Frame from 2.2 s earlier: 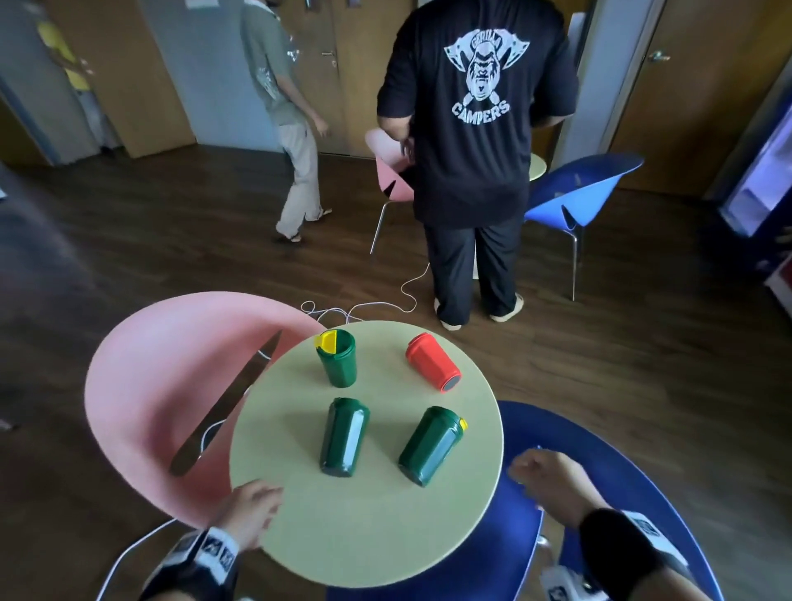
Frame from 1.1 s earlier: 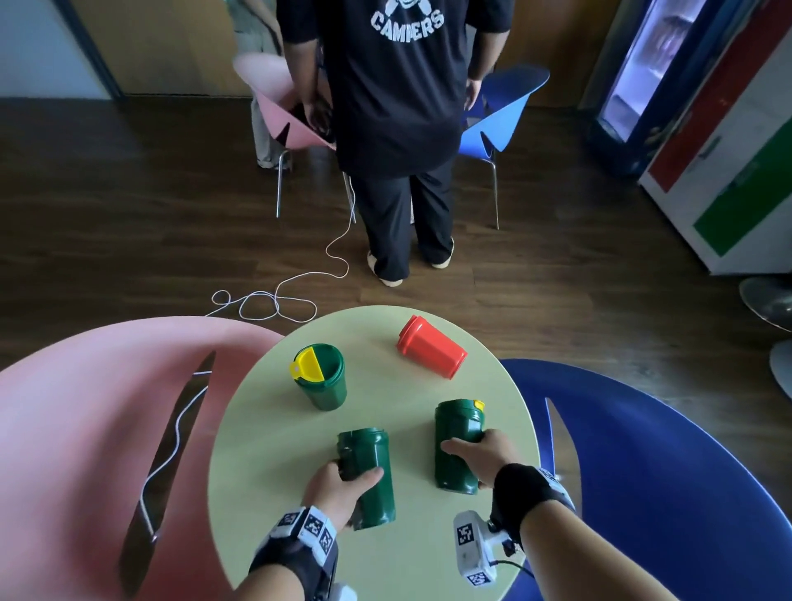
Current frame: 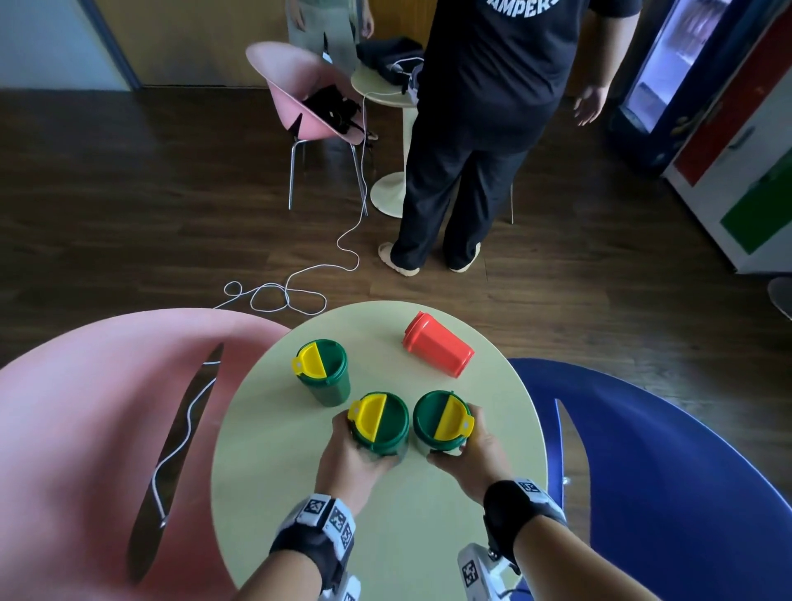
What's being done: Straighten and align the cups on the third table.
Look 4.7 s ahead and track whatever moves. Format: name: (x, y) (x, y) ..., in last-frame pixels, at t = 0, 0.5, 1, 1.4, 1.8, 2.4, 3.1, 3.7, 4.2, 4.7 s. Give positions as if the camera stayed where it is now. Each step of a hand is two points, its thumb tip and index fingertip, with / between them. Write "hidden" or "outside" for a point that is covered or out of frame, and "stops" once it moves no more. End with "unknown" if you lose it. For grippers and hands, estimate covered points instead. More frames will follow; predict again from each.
green cup with yellow flip lid: (323, 371) (323, 371) (323, 371) (327, 370) (347, 369) (382, 376) stops
red cup with white flip lid: (438, 343) (438, 343) (438, 343) (438, 343) (438, 343) (438, 343) (438, 344) (439, 334) (451, 357) (450, 357)
left hand: (404, 460)/(363, 421) (400, 480)/(354, 418) (332, 414)/(298, 366) (338, 379)/(308, 337) (354, 381)/(331, 336) (389, 391)/(375, 341) (388, 390)/(379, 341) (388, 391)/(380, 341) (387, 392)/(378, 343) (377, 372)/(369, 369)
right hand: (428, 460)/(453, 411) (433, 465)/(450, 409) (434, 456)/(454, 388) (434, 451)/(448, 394) (435, 449)/(449, 392) (434, 449)/(449, 392) (431, 348)/(447, 323) (432, 346)/(441, 301) (445, 391)/(462, 331) (459, 335)/(447, 321)

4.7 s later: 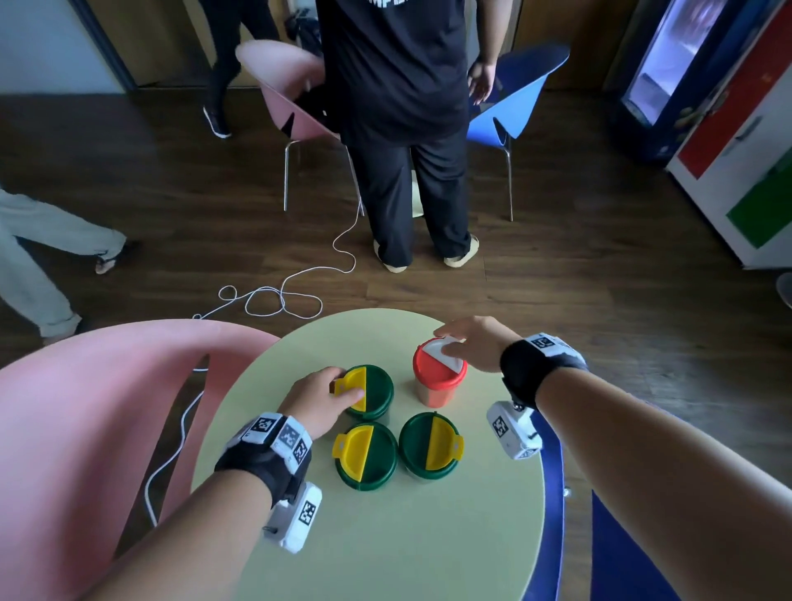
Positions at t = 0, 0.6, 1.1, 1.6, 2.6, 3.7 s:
red cup with white flip lid: (439, 371) (432, 381) (422, 388) stops
left hand: (360, 389)/(353, 385) (362, 375)/(357, 388) (357, 376)/(353, 391) (350, 383)/(332, 403) (350, 434)/(346, 449) (355, 435)/(341, 457)
right hand: (448, 347)/(436, 332) (450, 366)/(448, 366) (438, 374)/(440, 376) (445, 390)/(453, 401) (446, 431)/(442, 437) (442, 438)/(445, 453)

